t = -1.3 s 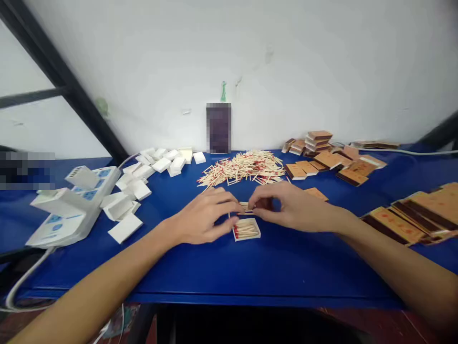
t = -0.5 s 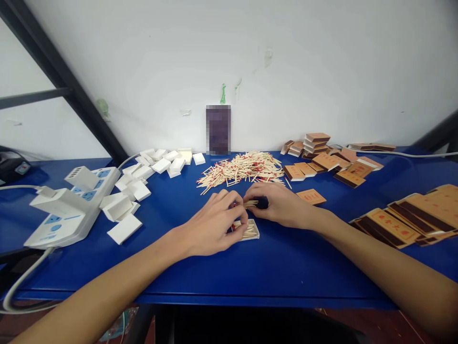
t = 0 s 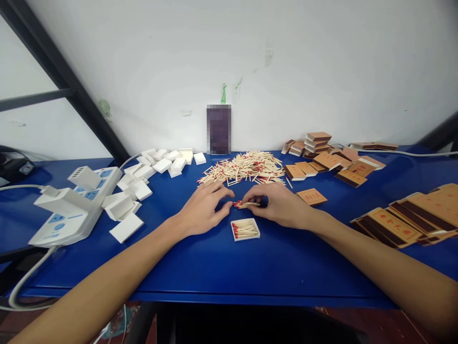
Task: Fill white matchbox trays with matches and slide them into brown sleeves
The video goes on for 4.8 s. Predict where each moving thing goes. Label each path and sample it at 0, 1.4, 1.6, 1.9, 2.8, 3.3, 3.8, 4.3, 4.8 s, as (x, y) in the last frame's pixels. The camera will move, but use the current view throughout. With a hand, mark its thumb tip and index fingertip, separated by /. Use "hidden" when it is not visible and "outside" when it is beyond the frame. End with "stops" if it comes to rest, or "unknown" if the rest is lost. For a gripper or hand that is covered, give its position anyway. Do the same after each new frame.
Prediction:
bunch of red-tipped matches: (245, 204) (238, 206) (239, 205) (239, 204) (244, 226) stops
left hand: (231, 204)/(233, 200) (237, 207)/(235, 208) (237, 206)/(234, 208) (235, 204)/(231, 206) (246, 245)/(242, 220) (243, 238)/(238, 213) (243, 236)/(238, 217) (245, 232)/(244, 218) (246, 235)/(242, 223)
right hand: (247, 205)/(242, 206) (248, 205)/(241, 201) (242, 208)/(235, 206) (243, 203)/(238, 207) (257, 223)/(250, 224) (252, 221)/(252, 226) (251, 222)/(247, 222) (250, 219)/(258, 221) (249, 224)/(256, 223)

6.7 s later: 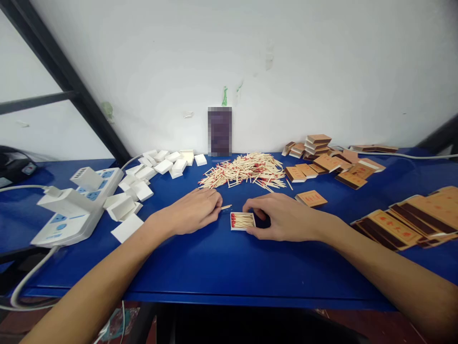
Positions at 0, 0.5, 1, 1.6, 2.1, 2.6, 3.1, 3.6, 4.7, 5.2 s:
brown matchbox sleeve: (311, 199) (311, 199) (311, 199) (311, 199) (311, 199) (311, 199) (301, 198) (266, 219) (252, 227) (412, 217)
few red-tipped matches: (225, 207) (236, 219) hidden hidden hidden hidden hidden hidden hidden hidden
left hand: (221, 209)/(217, 213) (233, 228)/(232, 228) (235, 233)/(228, 220) (241, 235)/(232, 219) (241, 235)/(234, 218) (243, 236)/(235, 220) (244, 234)/(241, 208) (242, 228)/(238, 214) (252, 248)/(244, 217) (229, 219)/(224, 210)
right hand: (248, 230)/(248, 221) (244, 232)/(256, 223) (246, 219)/(248, 221) (246, 210)/(252, 220) (245, 214)/(244, 217) (251, 208)/(244, 210) (305, 202)/(289, 197) (261, 225)/(250, 206) (253, 234)/(244, 224) (394, 225)/(382, 207)

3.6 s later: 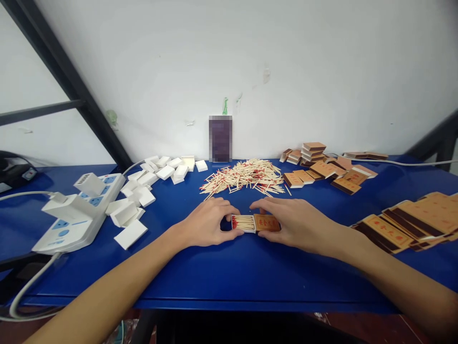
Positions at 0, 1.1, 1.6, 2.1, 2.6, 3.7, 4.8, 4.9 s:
brown matchbox sleeve: (267, 224) (254, 232) (401, 221) (381, 220) (394, 225) stops
white matchbox tray: (130, 234) (130, 234) (130, 234) (136, 233) (229, 223) (239, 232) stops
brown matchbox sleeve: (293, 180) (293, 180) (293, 180) (293, 180) hidden hidden (282, 180) (274, 185)
left hand: (244, 233)/(239, 219) (254, 253)/(246, 222) (232, 224)/(226, 216) (142, 237)/(142, 225) (231, 232)/(243, 216) (215, 195)/(216, 189) (215, 194)/(217, 196) (214, 195)/(217, 196)
right hand: (262, 230)/(251, 211) (255, 239)/(246, 229) (387, 228)/(376, 212) (366, 232)/(351, 212) (282, 181)/(280, 175) (284, 176)/(288, 182) (278, 183)/(274, 175) (272, 189)/(263, 178)

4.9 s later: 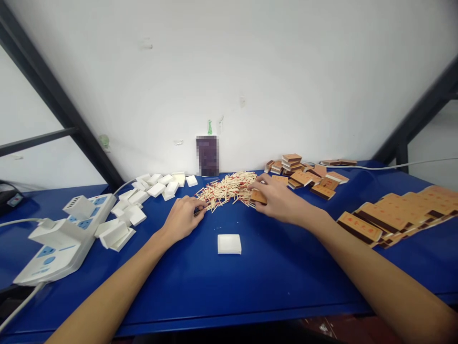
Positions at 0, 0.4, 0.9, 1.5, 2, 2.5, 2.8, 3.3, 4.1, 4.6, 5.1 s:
brown matchbox sleeve: (259, 196) (262, 205) hidden hidden hidden hidden (278, 218) stops
bunch of red-tipped matches: hidden hidden (202, 208) (225, 226) (228, 228) (228, 234) (227, 231) (225, 226) (230, 235) stops
left hand: (205, 209)/(208, 210) (204, 210)/(209, 209) (210, 207)/(215, 202) (226, 228)/(223, 228) (224, 239)/(223, 235) (219, 238)/(228, 239) (224, 241)/(228, 241) (218, 235)/(214, 238) (206, 206)/(199, 219) (200, 201)/(191, 220) (208, 221)/(212, 218)
right hand: (258, 200)/(250, 190) (263, 214)/(249, 208) (246, 215)/(242, 209) (246, 236)/(246, 235) (242, 231)/(247, 235) (241, 229)/(244, 233) (236, 228)/(239, 231) (234, 222)/(238, 226) (231, 226)/(229, 228) (229, 220)/(221, 219) (231, 231)/(232, 235)

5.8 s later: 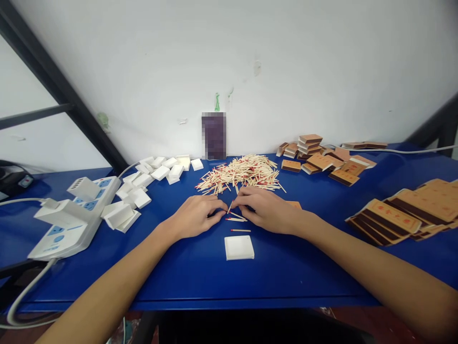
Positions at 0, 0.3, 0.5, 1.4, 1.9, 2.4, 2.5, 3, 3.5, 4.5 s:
left hand: (223, 212)/(227, 214) (220, 211)/(229, 212) (218, 208)/(226, 209) (224, 220)/(226, 219) (225, 227)/(226, 220) (232, 226)/(225, 221) (230, 219)/(225, 217) (199, 191)/(198, 197) (210, 199)/(206, 201) (216, 200)/(226, 193)
right hand: (241, 208)/(231, 210) (237, 207)/(228, 210) (237, 204)/(230, 206) (240, 213)/(232, 216) (251, 206)/(250, 209) (242, 218)/(256, 215) (245, 225)/(254, 217) (239, 234)/(240, 222) (233, 218)/(238, 219) (235, 199)/(234, 204)

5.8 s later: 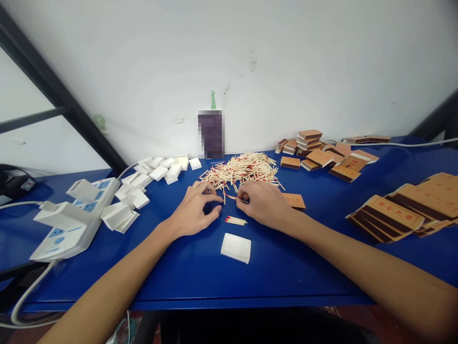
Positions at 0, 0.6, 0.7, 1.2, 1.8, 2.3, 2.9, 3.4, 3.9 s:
left hand: (221, 206)/(225, 204) (203, 192)/(209, 191) (207, 193)/(209, 192) (205, 185)/(204, 189) (223, 204)/(225, 207) (217, 207)/(223, 203) (219, 212)/(228, 200) (224, 216)/(231, 203) (236, 260)/(226, 237)
right hand: (240, 198)/(243, 203) (234, 199)/(236, 202) (237, 199)/(238, 203) (239, 200)/(240, 203) (238, 198)/(235, 202) (245, 203)/(246, 203) (248, 201)/(244, 206) (240, 207)/(238, 208) (235, 218)/(239, 216)

